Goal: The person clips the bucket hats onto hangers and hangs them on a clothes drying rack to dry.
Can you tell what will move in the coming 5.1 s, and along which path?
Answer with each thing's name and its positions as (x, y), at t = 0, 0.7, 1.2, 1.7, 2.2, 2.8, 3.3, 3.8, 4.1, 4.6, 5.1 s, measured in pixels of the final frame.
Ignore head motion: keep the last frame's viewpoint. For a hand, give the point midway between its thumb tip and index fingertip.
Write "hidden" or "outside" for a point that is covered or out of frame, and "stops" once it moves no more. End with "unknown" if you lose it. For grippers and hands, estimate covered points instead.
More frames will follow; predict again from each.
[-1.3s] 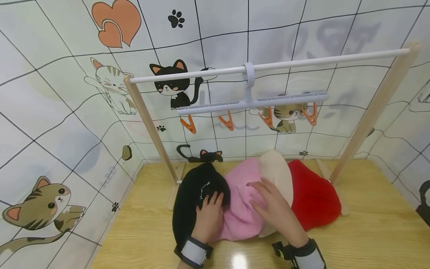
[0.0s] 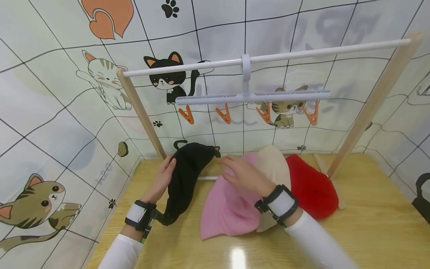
black bucket hat: (185, 178) (182, 167) (179, 167) (181, 165) (180, 168) (177, 163) (177, 161) (176, 158) (176, 157) (175, 154) (174, 153)
white hanger with orange clips: (246, 98) (246, 98) (245, 98) (244, 97) (241, 97) (239, 102) (240, 102) (240, 102) (240, 101) (234, 94) (228, 98)
left hand: (179, 156) (173, 144) (171, 143) (176, 142) (180, 145) (176, 141) (175, 138) (172, 135) (170, 133) (166, 133) (162, 132)
right hand: (221, 168) (200, 120) (186, 104) (179, 109) (177, 114) (177, 119) (179, 119) (178, 118) (179, 118) (196, 128) (220, 119)

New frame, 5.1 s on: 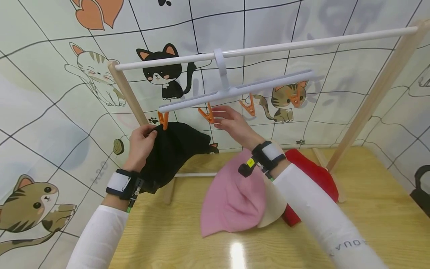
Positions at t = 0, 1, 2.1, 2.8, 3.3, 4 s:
black bucket hat: (171, 152) (180, 155) (191, 153) stops
pink bucket hat: (234, 197) (234, 197) (234, 197) (234, 197) (240, 189) (237, 187)
left hand: (158, 129) (167, 137) (206, 161) (248, 196) (261, 208) (256, 202)
right hand: (218, 115) (205, 105) stops

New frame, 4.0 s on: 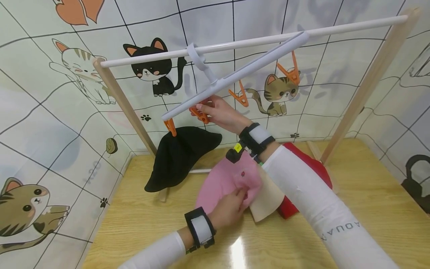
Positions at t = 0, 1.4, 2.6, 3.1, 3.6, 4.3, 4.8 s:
pink bucket hat: (229, 183) (222, 174) (205, 151) (208, 147) (211, 146) stops
left hand: (251, 197) (232, 174) (200, 137) (205, 130) (206, 128) (201, 122) (202, 123)
right hand: (198, 103) (200, 103) (201, 103) (204, 103) (206, 103) (205, 106) (220, 103)

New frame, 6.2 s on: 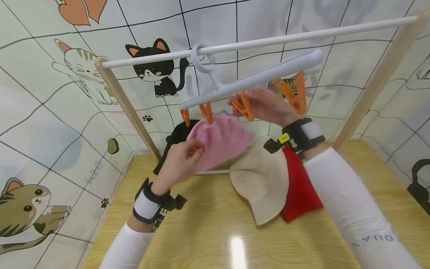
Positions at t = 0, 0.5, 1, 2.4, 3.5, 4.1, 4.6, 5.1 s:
cream bucket hat: (261, 180) (261, 180) (262, 180) (264, 177) (247, 162) (243, 154) (243, 152) (241, 150)
left hand: (206, 150) (238, 178) (238, 183) (242, 156) (243, 133) (236, 125) (234, 120) (233, 118)
right hand: (240, 93) (238, 96) (238, 100) (235, 102) (238, 99) stops

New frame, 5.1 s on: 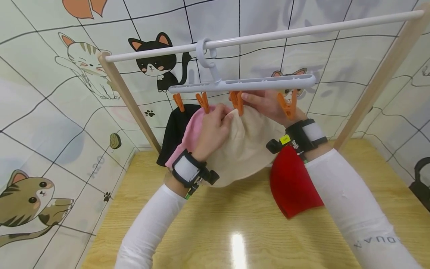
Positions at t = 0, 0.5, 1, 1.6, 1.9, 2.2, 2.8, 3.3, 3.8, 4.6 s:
red bucket hat: (295, 184) (295, 184) (295, 184) (295, 184) (295, 184) (295, 184) (295, 184) (295, 184) (308, 171) (290, 169)
left hand: (235, 114) (237, 112) (238, 113) (233, 113) (235, 111) (255, 126) (288, 167) (305, 210) (305, 208) (297, 200)
right hand: (241, 92) (262, 88) (300, 82) (293, 84) (294, 85) (295, 84) (296, 83) (297, 87) (298, 89) (299, 91)

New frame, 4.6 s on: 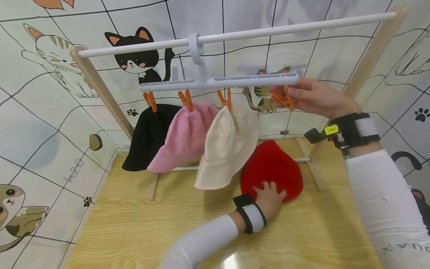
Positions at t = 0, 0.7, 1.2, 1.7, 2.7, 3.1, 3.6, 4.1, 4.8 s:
red bucket hat: (272, 170) (272, 172) (274, 167) (275, 163) (273, 154) (271, 148) (275, 146) (275, 139) (275, 140)
left hand: (282, 197) (276, 197) (275, 183) (273, 163) (270, 144) (269, 138) (273, 133) (273, 125) (276, 124)
right hand: (283, 90) (283, 92) (282, 92) (281, 94) (278, 95) (276, 101) (274, 100) (274, 99) (277, 97)

